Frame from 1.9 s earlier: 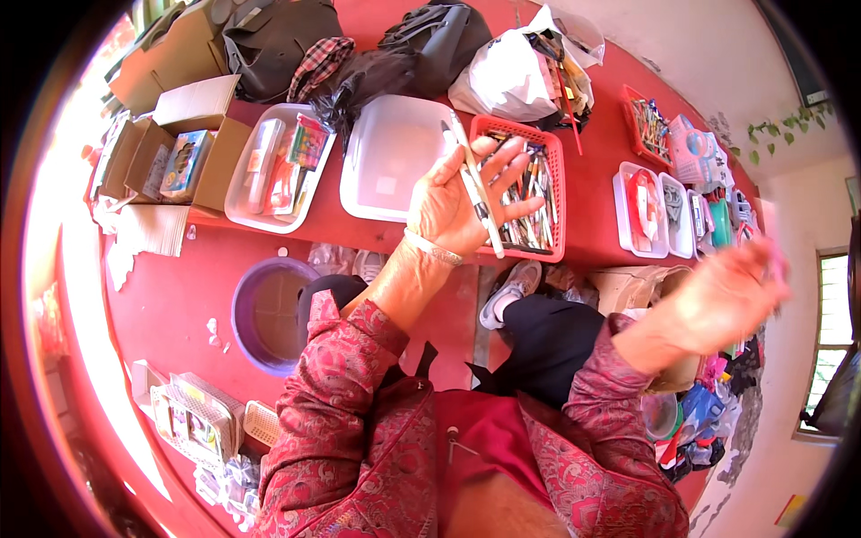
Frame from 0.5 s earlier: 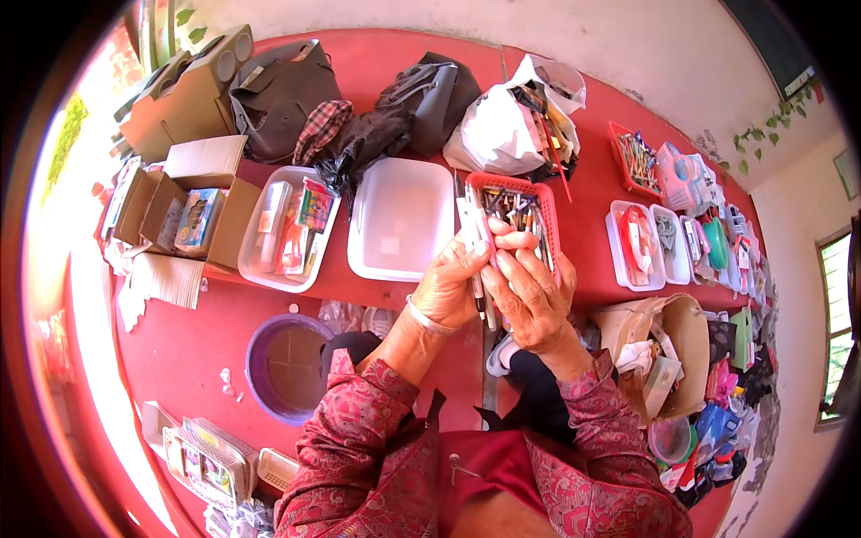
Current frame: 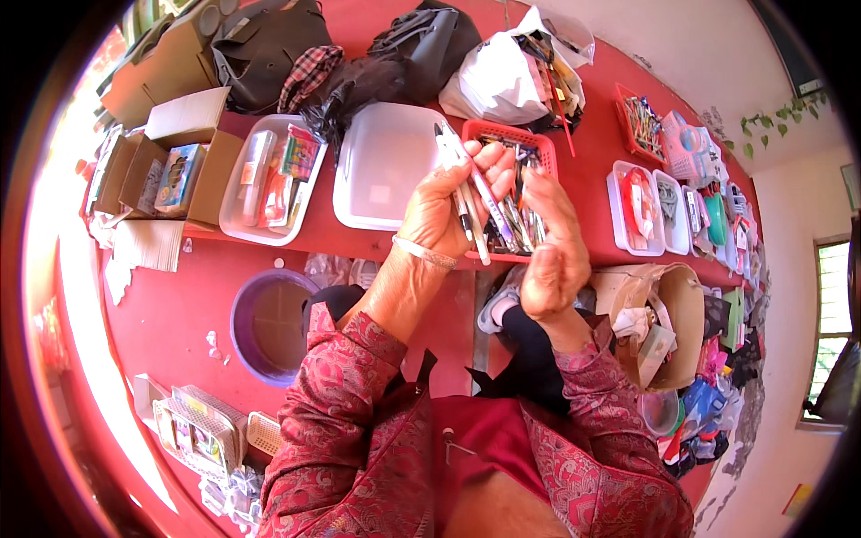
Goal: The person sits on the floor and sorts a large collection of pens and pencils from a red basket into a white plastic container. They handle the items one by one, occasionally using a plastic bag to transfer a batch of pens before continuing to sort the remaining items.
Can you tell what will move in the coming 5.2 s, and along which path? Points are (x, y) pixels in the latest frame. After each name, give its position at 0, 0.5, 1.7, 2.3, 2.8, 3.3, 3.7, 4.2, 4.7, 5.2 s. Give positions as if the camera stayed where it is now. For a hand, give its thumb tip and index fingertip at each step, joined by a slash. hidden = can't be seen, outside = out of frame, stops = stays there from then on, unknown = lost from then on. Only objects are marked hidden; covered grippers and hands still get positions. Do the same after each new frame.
bunch of pens: (467, 191) (493, 177) (519, 212) (499, 220) (459, 190) (461, 194) (455, 189) (458, 196) (472, 196) (497, 204)
pink and purple pen: (484, 188) hidden (527, 220) hidden hidden hidden hidden hidden hidden hidden
blue pen: hidden hidden hidden hidden hidden hidden (518, 209) (530, 177) (482, 178) (506, 192)
left hand: (466, 157)/(476, 143) (484, 170)/(507, 168) (525, 203)/(542, 203) (509, 219)/(513, 234) (468, 175)/(475, 186) (478, 181)/(485, 191) (469, 176)/(479, 187) (467, 176)/(477, 188) (482, 176)/(498, 171) (512, 200)/(521, 207)
right hand: (542, 243)/(528, 194) (483, 241)/(479, 207) (547, 186)/(523, 197) (521, 174)/(495, 181) (522, 210)/(524, 207) (527, 222)/(528, 226) (524, 213)/(527, 214) (541, 190)/(534, 201) (502, 208)/(512, 219) (510, 179)/(510, 198)

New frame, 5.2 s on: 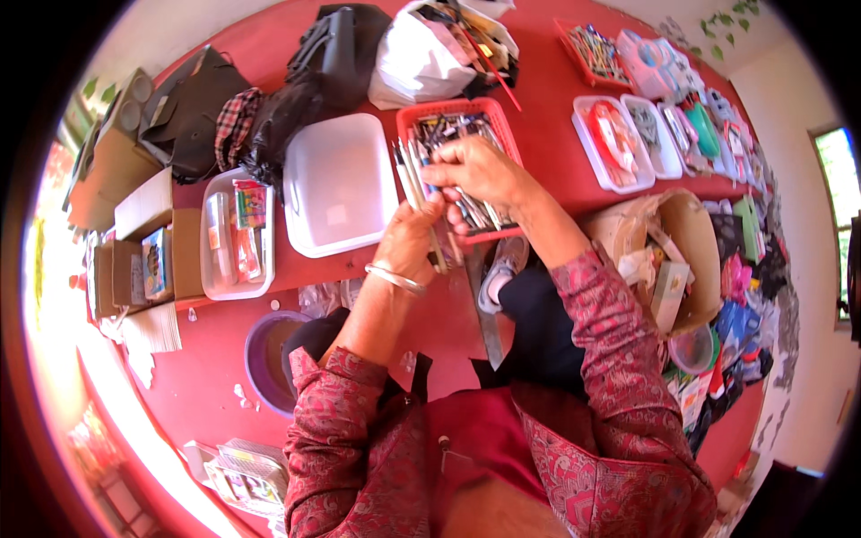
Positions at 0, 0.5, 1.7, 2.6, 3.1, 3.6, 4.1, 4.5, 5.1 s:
bunch of pens: (424, 202) (380, 207) (384, 207) (403, 188) (430, 182) (364, 193) (401, 193) (414, 196) (437, 213)
pink and purple pen: hidden hidden (393, 208) (410, 183) (437, 181) (371, 189) (408, 190) (423, 193) hidden
blue pen: (430, 186) (384, 201) (394, 199) (443, 158) (453, 161) hidden hidden hidden hidden
cream and yellow pen: hidden hidden (471, 146) (475, 156) (469, 159) (489, 171) (460, 157) (464, 174) (447, 200)
left hand: (438, 193)/(452, 196) (384, 177)/(397, 186) (393, 182)/(404, 172) (420, 164)/(428, 146) (448, 165)/(452, 150) (375, 162)/(390, 158) (413, 170)/(431, 150) (426, 177)/(445, 146) (465, 215)/(475, 183)
right hand: (429, 170)/(438, 190) (488, 195)/(494, 191) (469, 147)/(471, 164) (455, 165)/(455, 173) (457, 153)/(456, 170) (490, 178)/(500, 178) (453, 151)/(445, 164) (458, 155)/(446, 169) (434, 187)/(437, 190)

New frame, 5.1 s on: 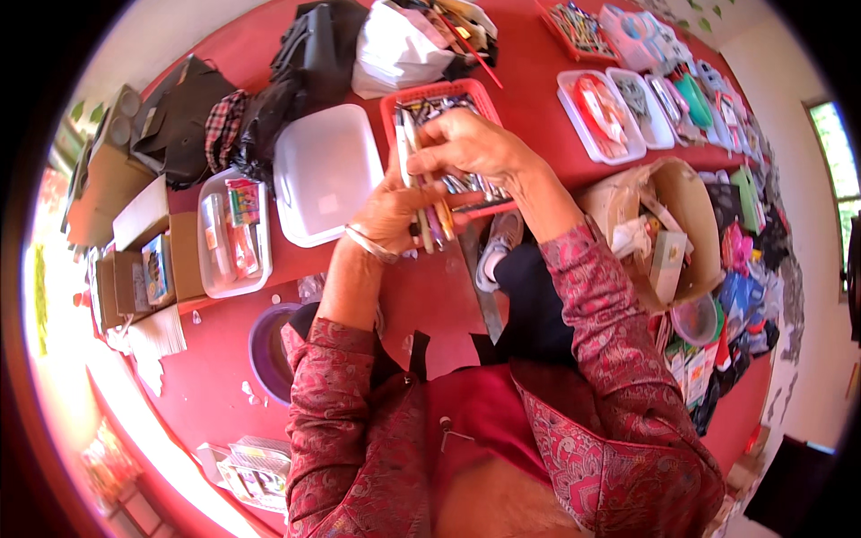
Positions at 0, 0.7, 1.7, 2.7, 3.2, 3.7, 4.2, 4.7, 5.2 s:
bunch of pens: (418, 188) (375, 157) (363, 177) (364, 177) (363, 184) (381, 181) (391, 177) (385, 175) (371, 177)
cream and yellow pen: (426, 175) (383, 144) (369, 168) (372, 172) hidden hidden hidden hidden hidden
pale pink pen: hidden hidden hidden hidden (478, 168) (408, 148) (398, 167) (398, 165) (382, 165)
left hand: (445, 187)/(454, 156) (395, 144)/(405, 161) (372, 152)/(392, 151) (376, 150)/(387, 158) (389, 156)/(395, 155) (395, 156)/(409, 144) (404, 159)/(421, 158) (403, 164)/(406, 154) (387, 159)/(392, 154)
right hand: (413, 163)/(417, 167) (450, 111)/(455, 123) (498, 152)/(501, 159) (499, 172)/(502, 178) (492, 180)/(494, 182) (438, 172)/(437, 173) (443, 179)/(446, 185) (470, 161)/(468, 164) (491, 160)/(495, 159)

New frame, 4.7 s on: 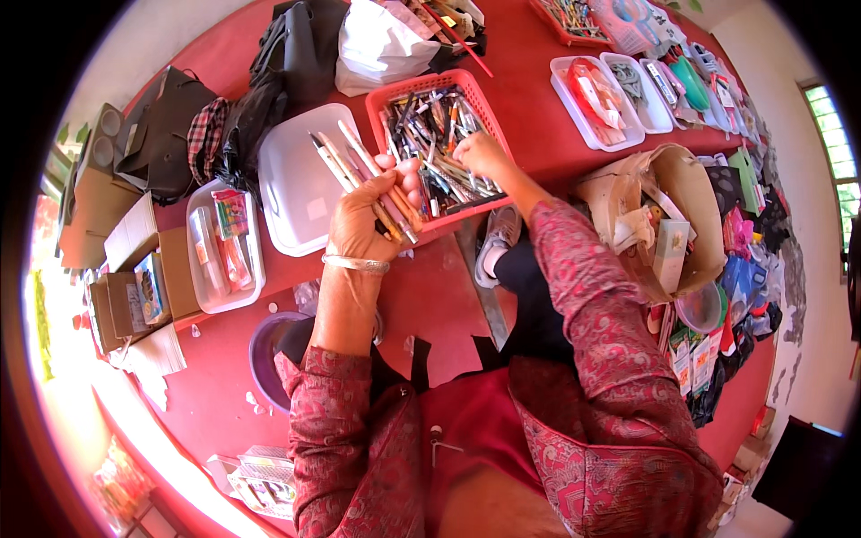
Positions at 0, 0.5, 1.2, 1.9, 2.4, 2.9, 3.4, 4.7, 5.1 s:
bunch of pens: (365, 184) (350, 188) (347, 191) (350, 179) (419, 205) (419, 204) (454, 149) (316, 204) (314, 210)
pale pink pen: (378, 172) (361, 174) (358, 182) (363, 159) hidden hidden hidden hidden hidden
slim white pen: hidden (481, 142) (476, 129) (434, 191) (422, 223) hidden hidden hidden hidden
left hand: (383, 171)/(386, 160) (366, 167)/(371, 161) (358, 168)/(365, 163) (359, 160)/(374, 146) (434, 211)/(452, 202) (436, 209)/(430, 227) (385, 180)/(429, 167) (322, 161)/(327, 187) (319, 169)/(321, 193)
right hand: (458, 156)/(456, 160) (480, 154)/(484, 151) (476, 111)/(479, 112) (419, 190)/(419, 175) (389, 181)/(390, 191) (397, 180)/(384, 191) (428, 109)/(438, 116) (432, 136)/(441, 140) (410, 182)/(415, 138)

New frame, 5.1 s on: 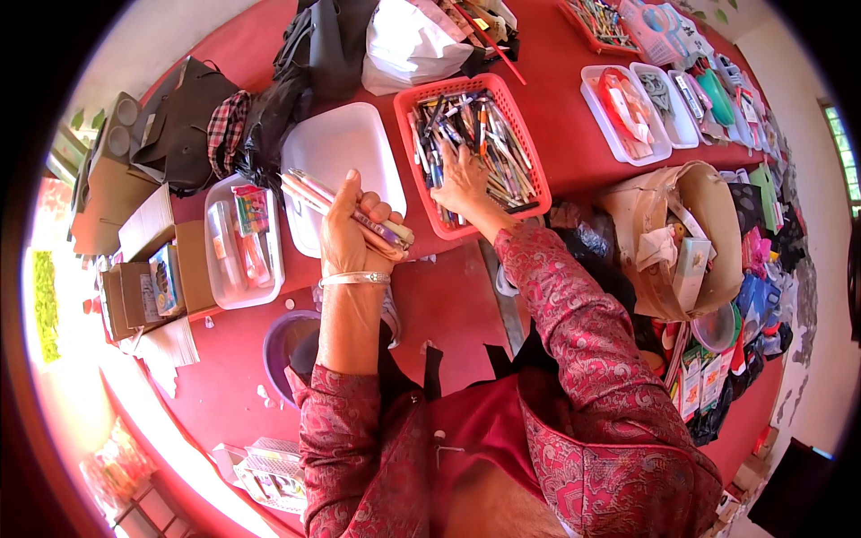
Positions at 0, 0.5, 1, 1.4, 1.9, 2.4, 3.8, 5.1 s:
bunch of pens: (346, 214) (348, 215) (344, 217) (341, 213) (334, 216) (338, 214) (434, 214) (384, 205)
black pen: hidden hidden hidden hidden hidden (488, 151) (472, 197) (405, 190)
left hand: (353, 171)/(354, 197) (355, 176)/(355, 196) (355, 173)/(355, 194) (338, 163)/(346, 201) (338, 168)/(340, 206) (346, 165)/(345, 198) (468, 206)/(466, 209) (401, 187)/(420, 165)
right hand: (440, 185)/(448, 140) (459, 150)/(456, 117) (482, 116)/(481, 102) (510, 106)/(517, 107) (465, 175)/(471, 172) (484, 137)/(488, 141) (454, 160)/(457, 162) (453, 260)/(454, 232)

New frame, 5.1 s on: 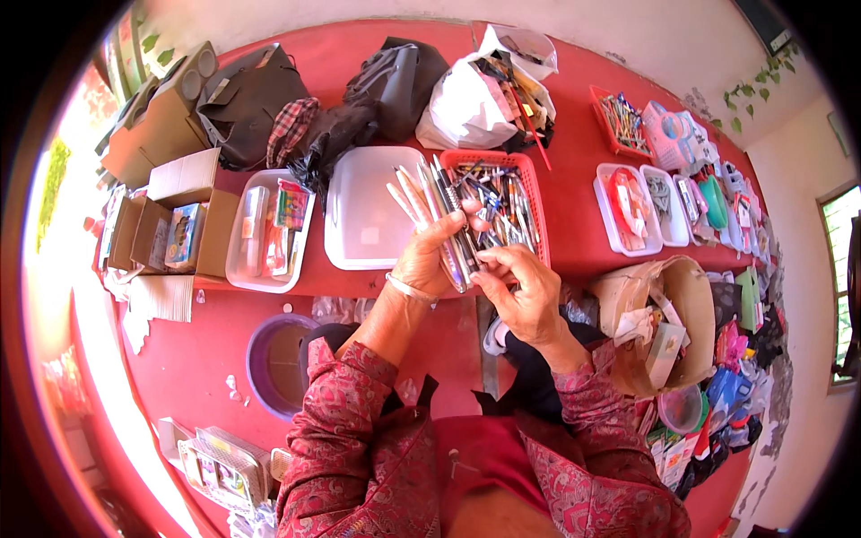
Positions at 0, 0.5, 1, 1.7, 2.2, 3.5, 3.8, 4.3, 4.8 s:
bunch of pens: (436, 226) (405, 224) (398, 231) (387, 232) (397, 227) (452, 252) (463, 253) (458, 254) (414, 232)
white and pale green pen: hidden hidden hidden hidden (532, 188) (481, 231) (490, 242) (471, 263) (427, 228)
left hand: (454, 215)/(470, 204) (416, 193)/(419, 201) (424, 203)/(414, 215) (409, 203)/(400, 215) (422, 202)/(413, 211) (477, 249)/(485, 246) (491, 258)/(500, 247) (479, 239)/(478, 246) (424, 205)/(437, 224)
right hand: (479, 279)/(487, 256) (507, 216)/(506, 220) (491, 230)/(495, 228) (467, 242)/(474, 242) (526, 200)/(526, 206) (480, 225)/(484, 236) (490, 231)/(494, 243) (481, 218)/(482, 226) (506, 200)/(494, 197)

